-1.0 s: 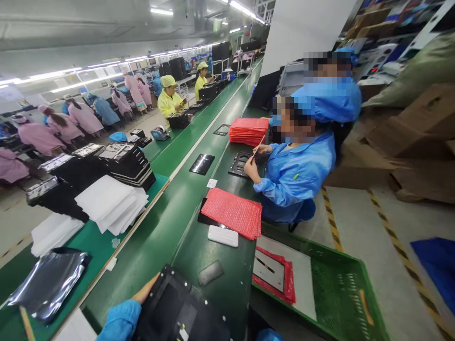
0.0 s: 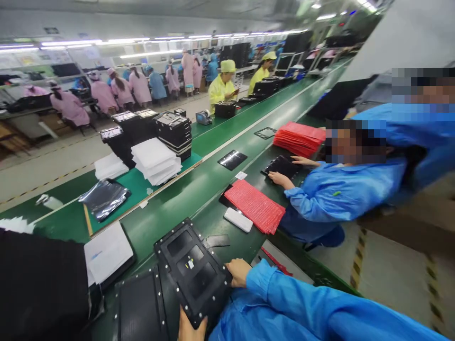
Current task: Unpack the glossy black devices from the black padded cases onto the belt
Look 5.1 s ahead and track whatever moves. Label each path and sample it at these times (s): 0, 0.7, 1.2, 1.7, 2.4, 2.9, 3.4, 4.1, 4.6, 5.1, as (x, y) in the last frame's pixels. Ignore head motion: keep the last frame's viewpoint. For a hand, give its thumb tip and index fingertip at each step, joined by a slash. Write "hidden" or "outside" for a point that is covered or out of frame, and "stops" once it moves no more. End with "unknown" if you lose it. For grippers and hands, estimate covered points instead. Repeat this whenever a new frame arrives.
black studded cover plate: (140, 305) (140, 305) (140, 305) (140, 305) (140, 305) (140, 305) (140, 305) (140, 305) (140, 305) (143, 316)
glossy black panel: (232, 159) (232, 159) (230, 161) (220, 175) (187, 272) (190, 266) stops
left hand: (198, 317)/(182, 299) outside/(184, 334) unknown
right hand: (227, 280)/(225, 272) (219, 196)/(221, 203) (229, 165)/(228, 171) (232, 187)/(232, 188) (212, 287)/(220, 288) (218, 277)/(216, 263) (188, 231)/(185, 223) (184, 229)/(181, 224) (179, 242)/(173, 246) (217, 270)/(215, 264)

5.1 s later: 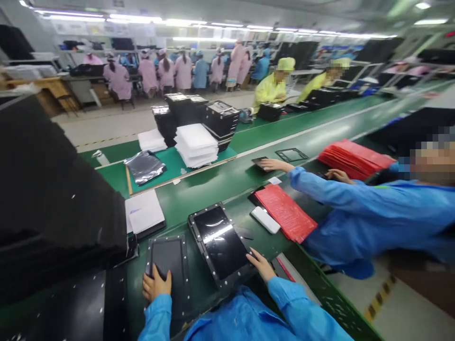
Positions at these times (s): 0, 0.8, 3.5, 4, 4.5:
black studded cover plate: (168, 270) (215, 257) (228, 236) (226, 246) (223, 239)
left hand: (162, 269)/(150, 266) (245, 277)/(237, 269) (235, 250)/(218, 235) (252, 247)/(231, 233) (258, 252)/(229, 230)
right hand: (247, 254)/(243, 249) (234, 248)/(225, 253) unknown

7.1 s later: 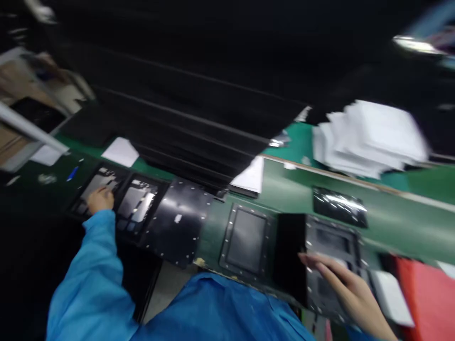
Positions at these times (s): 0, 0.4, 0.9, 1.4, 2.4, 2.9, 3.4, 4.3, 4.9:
black slotted fixture base: (334, 265) (334, 265) (334, 265) (334, 265) (335, 267) (343, 274) (326, 266) (337, 272) (374, 285)
glossy black panel: (340, 206) (340, 206) (296, 190) (332, 265) (296, 250) (304, 256) (319, 260) (325, 266) (330, 270)
left hand: (114, 191)/(114, 192) (306, 261)/(302, 255) unknown
right hand: (319, 266)/(307, 259) (407, 252)/(410, 250) (361, 212)/(373, 218) (422, 290)/(417, 294) (375, 318)/(358, 293) (381, 319)/(368, 285) (409, 264)/(412, 262) (369, 235)/(354, 223) (360, 239)/(347, 230)

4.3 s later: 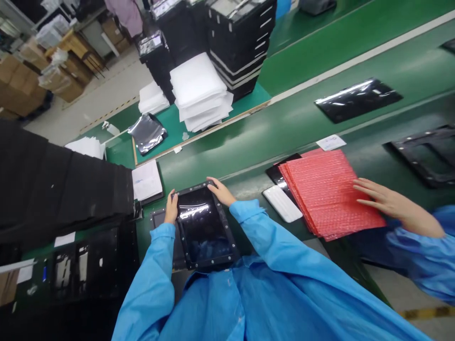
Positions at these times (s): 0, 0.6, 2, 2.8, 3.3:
black slotted fixture base: (203, 225) (203, 227) (175, 214) stops
black studded cover plate: (162, 232) (162, 232) (197, 242) (180, 236) (173, 244)
left hand: (174, 192)/(174, 189) (211, 275)/(218, 268) (218, 275)/(208, 248) (99, 271)/(85, 277) (154, 249)/(158, 239)
right hand: (206, 186)/(204, 179) (199, 194)/(194, 191) (207, 231)/(206, 224) (124, 261)/(132, 247) (186, 247)/(196, 234)

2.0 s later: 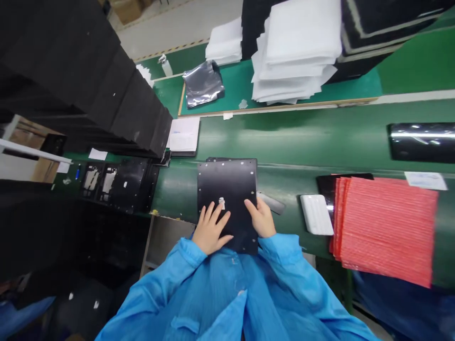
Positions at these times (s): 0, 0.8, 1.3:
black studded cover plate: (227, 204) (212, 192) (201, 197)
left hand: (232, 238)/(231, 214) (125, 191)/(113, 190) (180, 193)/(183, 188)
right hand: (244, 199)/(239, 194) (150, 191)/(156, 184) (213, 204)/(222, 198)

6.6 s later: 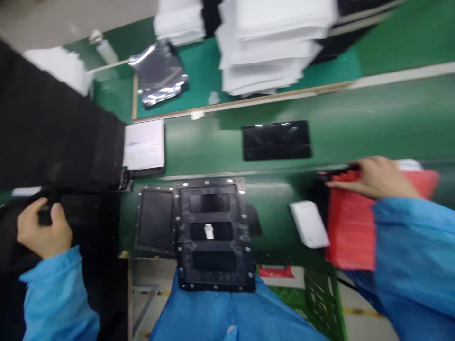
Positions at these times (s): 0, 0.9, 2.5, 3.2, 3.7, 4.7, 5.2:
black slotted fixture base: (213, 234) (213, 234) (216, 225) (216, 229) (217, 232) (212, 228) (248, 233)
black studded cover plate: (156, 220) (156, 220) (156, 220) (156, 220) (156, 220) (163, 219) (198, 285)
glossy black panel: (323, 189) (352, 194) (216, 222) (215, 226) (216, 229) (212, 228) hidden
black foam tray: (28, 213) hidden outside outside outside hidden hidden
left hand: (72, 202)/(64, 188) (339, 174)/(343, 170) (189, 266)/(182, 236) (190, 192)/(185, 182) (213, 293)/(222, 293) (157, 220)/(151, 209) (213, 324)/(213, 291)
right hand: (321, 162)/(333, 160) (364, 213)/(375, 201) (241, 274)/(249, 246) (236, 186)/(234, 177) (214, 202)/(207, 195) (224, 300)/(214, 266) (223, 281)/(209, 246)

